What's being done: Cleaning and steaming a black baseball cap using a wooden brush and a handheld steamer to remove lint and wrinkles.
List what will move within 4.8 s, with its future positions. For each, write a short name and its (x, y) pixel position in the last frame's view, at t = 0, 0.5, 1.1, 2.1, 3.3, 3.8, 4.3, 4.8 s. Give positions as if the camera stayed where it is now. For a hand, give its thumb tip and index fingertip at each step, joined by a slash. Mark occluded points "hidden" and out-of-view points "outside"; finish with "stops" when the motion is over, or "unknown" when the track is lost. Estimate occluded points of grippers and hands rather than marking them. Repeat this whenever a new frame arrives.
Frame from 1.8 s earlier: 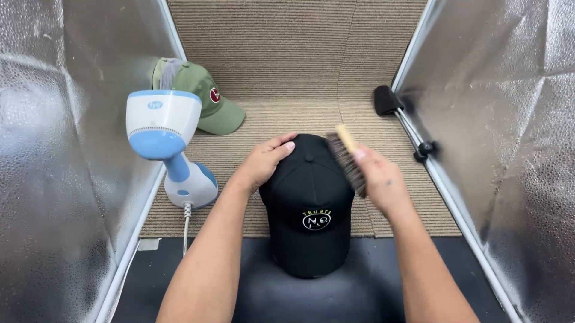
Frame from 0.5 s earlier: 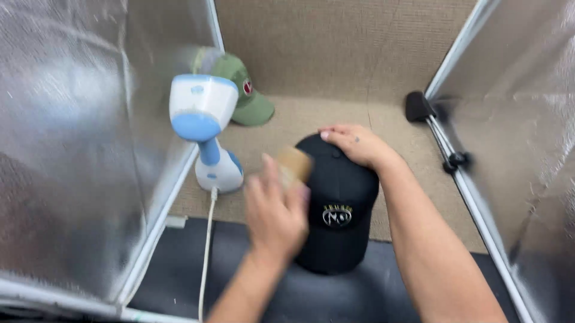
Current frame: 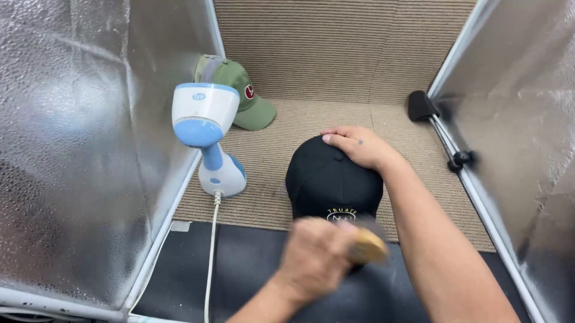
wooden bristle brush: (361, 242) (345, 195) (320, 140) (345, 196) (355, 128) (391, 181) (391, 194) (445, 228)
left hand: (344, 243)/(346, 222) (344, 208)/(330, 178) (324, 156)/(315, 142) (347, 214)/(333, 184) (350, 212)/(341, 192) (351, 213)/(342, 192) (345, 214)/(338, 193) (340, 217)/(340, 196)
right hand: (324, 133)/(321, 131) (327, 135)/(322, 132) (357, 166)/(364, 159) (344, 221)/(345, 189) (354, 118)/(358, 134) (376, 152)/(383, 171) (406, 205)/(404, 200) (466, 227)/(464, 242)

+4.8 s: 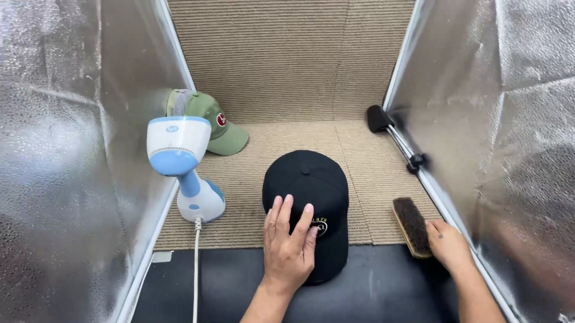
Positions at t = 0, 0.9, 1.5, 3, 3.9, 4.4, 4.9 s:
black baseball cap: (307, 214) (309, 215) (308, 213) (299, 168) (312, 215) (311, 247) (316, 250)
left hand: (313, 227)/(311, 207) (272, 184)/(264, 198) (275, 174)/(257, 171) (272, 135)/(263, 152) (309, 195)/(307, 182) (316, 210)/(317, 201) (299, 187)/(298, 181)
right hand: (429, 224)/(429, 238) (340, 180)/(342, 193) (327, 177)/(328, 170) (319, 137)/(334, 141) (343, 163)/(319, 175) (330, 195)/(324, 171) (357, 215)/(340, 200)

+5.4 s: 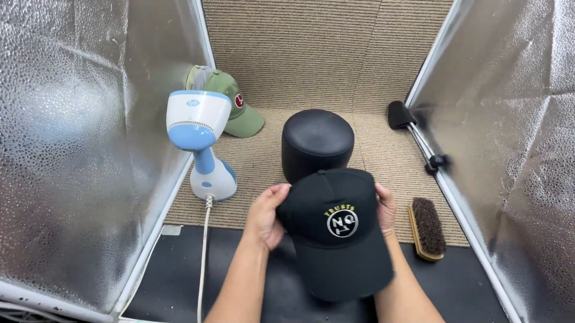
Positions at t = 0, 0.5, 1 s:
black baseball cap: (337, 231) (321, 233) (322, 239)
left hand: (287, 187)/(290, 186) (293, 179)/(292, 172) (297, 177)/(300, 165)
right hand: (377, 192)/(368, 187) (344, 192)/(339, 191) (346, 204)/(334, 206)

